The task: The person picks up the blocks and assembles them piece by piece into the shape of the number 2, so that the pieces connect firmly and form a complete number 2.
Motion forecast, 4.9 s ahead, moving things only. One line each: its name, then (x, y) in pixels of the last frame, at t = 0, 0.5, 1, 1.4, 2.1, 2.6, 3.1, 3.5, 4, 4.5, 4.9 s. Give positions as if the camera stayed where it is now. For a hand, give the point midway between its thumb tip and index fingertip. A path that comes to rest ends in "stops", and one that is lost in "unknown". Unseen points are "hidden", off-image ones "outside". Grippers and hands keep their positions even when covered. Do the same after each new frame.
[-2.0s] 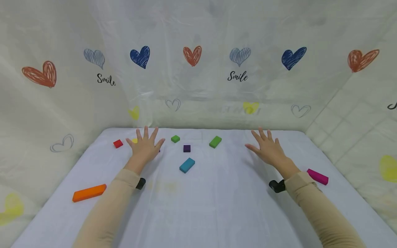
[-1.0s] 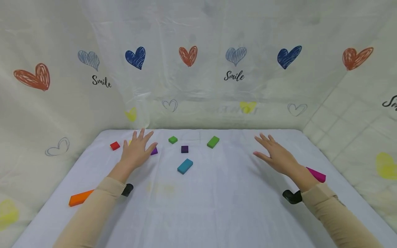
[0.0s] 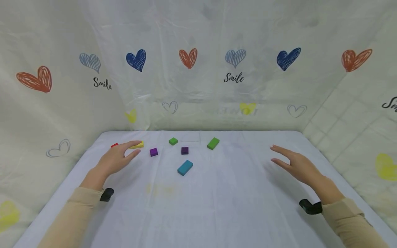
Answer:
long orange block: (85, 197) (85, 197) (85, 197) (85, 197) (85, 197) (86, 197) (87, 197) (87, 197) (87, 196) (90, 191) (98, 180)
left hand: (145, 147) (133, 158) (120, 168) (115, 176) (109, 187) (103, 195) (103, 196) (103, 196) (101, 196) (105, 190) (111, 179)
right hand: (277, 155) (293, 158) (301, 163) (305, 167) (310, 172) (312, 176) (315, 177) (316, 175) (316, 175) (314, 175) (311, 172)

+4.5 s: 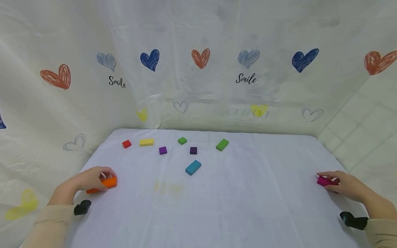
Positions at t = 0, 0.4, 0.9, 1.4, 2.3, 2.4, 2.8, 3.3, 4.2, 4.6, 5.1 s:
long orange block: (102, 185) (110, 175) (122, 169) (130, 166) (148, 163) (150, 164) (156, 165) (160, 169) (168, 178) (171, 180) (175, 185)
magenta block: (328, 182) (325, 180) (322, 179) (318, 176) (302, 173) (300, 172) (289, 173) (276, 177) (260, 182) (254, 183) (245, 188)
left hand: (115, 185) (122, 175) (133, 170) (142, 167) (159, 164) (161, 164) (167, 166) (172, 170) (180, 180) (183, 183) (187, 187)
right hand: (329, 183) (327, 180) (323, 178) (319, 176) (301, 175) (299, 174) (289, 175) (275, 179) (261, 184) (254, 185) (245, 190)

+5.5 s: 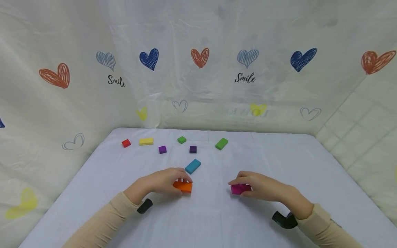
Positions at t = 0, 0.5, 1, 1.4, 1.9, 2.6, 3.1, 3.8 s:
long orange block: (180, 187) (186, 189) (190, 194) (192, 196) stops
magenta block: (241, 189) (236, 194) (231, 197) (229, 199) (228, 200) stops
left hand: (192, 190) (198, 193) (202, 197) (205, 200) (206, 203) (206, 203) (202, 200) (193, 201)
right hand: (241, 192) (235, 198) (229, 203) (229, 204) (227, 205) (225, 205) (226, 203) (236, 202)

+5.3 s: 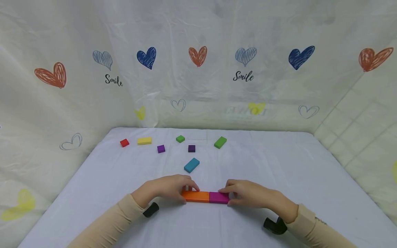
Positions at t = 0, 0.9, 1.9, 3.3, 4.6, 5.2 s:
left hand: (197, 199) (199, 198) (191, 162) (197, 164) (196, 168) (197, 170)
right hand: (229, 201) (228, 201) (221, 201) (216, 201) stops

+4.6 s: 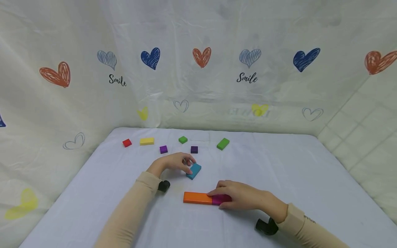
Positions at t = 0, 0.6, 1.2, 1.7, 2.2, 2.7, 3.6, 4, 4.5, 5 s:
blue block: (194, 171) (194, 174) (195, 176) (195, 178) (195, 180) stops
left hand: (199, 169) (200, 171) (200, 174) (200, 176) (200, 178) (200, 179) (200, 180) stops

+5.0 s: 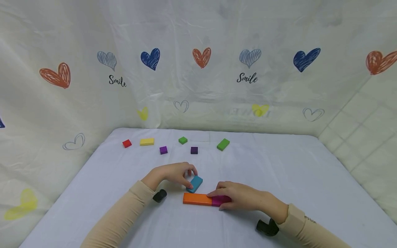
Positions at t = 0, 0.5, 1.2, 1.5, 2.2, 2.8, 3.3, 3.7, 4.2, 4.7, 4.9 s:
left hand: (200, 183) (200, 184) (200, 183) (199, 183) (196, 191) (193, 192) (194, 191) (193, 192) (196, 191) stops
right hand: (219, 205) (219, 205) (219, 205) (219, 205) (221, 205) (229, 179) (232, 153) (231, 145) stops

